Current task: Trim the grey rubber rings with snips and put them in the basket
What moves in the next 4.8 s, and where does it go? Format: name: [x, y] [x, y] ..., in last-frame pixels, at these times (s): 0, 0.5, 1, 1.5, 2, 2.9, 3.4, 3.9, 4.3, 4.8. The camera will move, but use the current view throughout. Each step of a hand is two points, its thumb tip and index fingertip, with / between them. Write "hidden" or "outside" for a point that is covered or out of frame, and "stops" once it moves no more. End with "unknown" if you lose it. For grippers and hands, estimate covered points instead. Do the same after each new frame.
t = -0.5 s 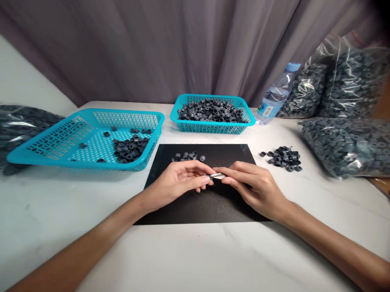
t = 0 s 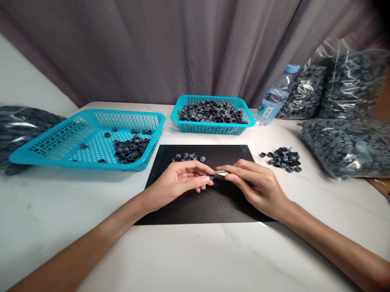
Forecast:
small metal snips: [223, 174] [220, 176] [219, 176] [220, 176] [221, 175] [221, 175] [221, 175] [221, 172] [224, 169] [234, 153]
right hand: [229, 179]/[217, 171] [226, 181]/[213, 172] [226, 182]/[213, 173] [226, 181]/[214, 174] [227, 180]/[215, 174] [227, 180]/[216, 174] [226, 181]/[216, 176] [228, 176]/[217, 173] [230, 174]/[218, 168] [239, 159]/[230, 147]

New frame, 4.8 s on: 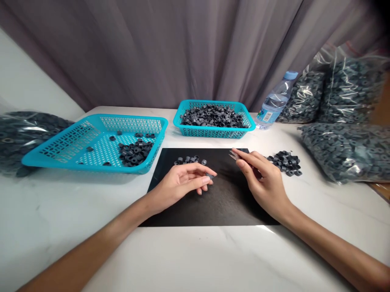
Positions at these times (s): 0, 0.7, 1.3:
right hand: [240, 162]/[231, 150] [241, 161]/[234, 158] [228, 166]/[227, 163]

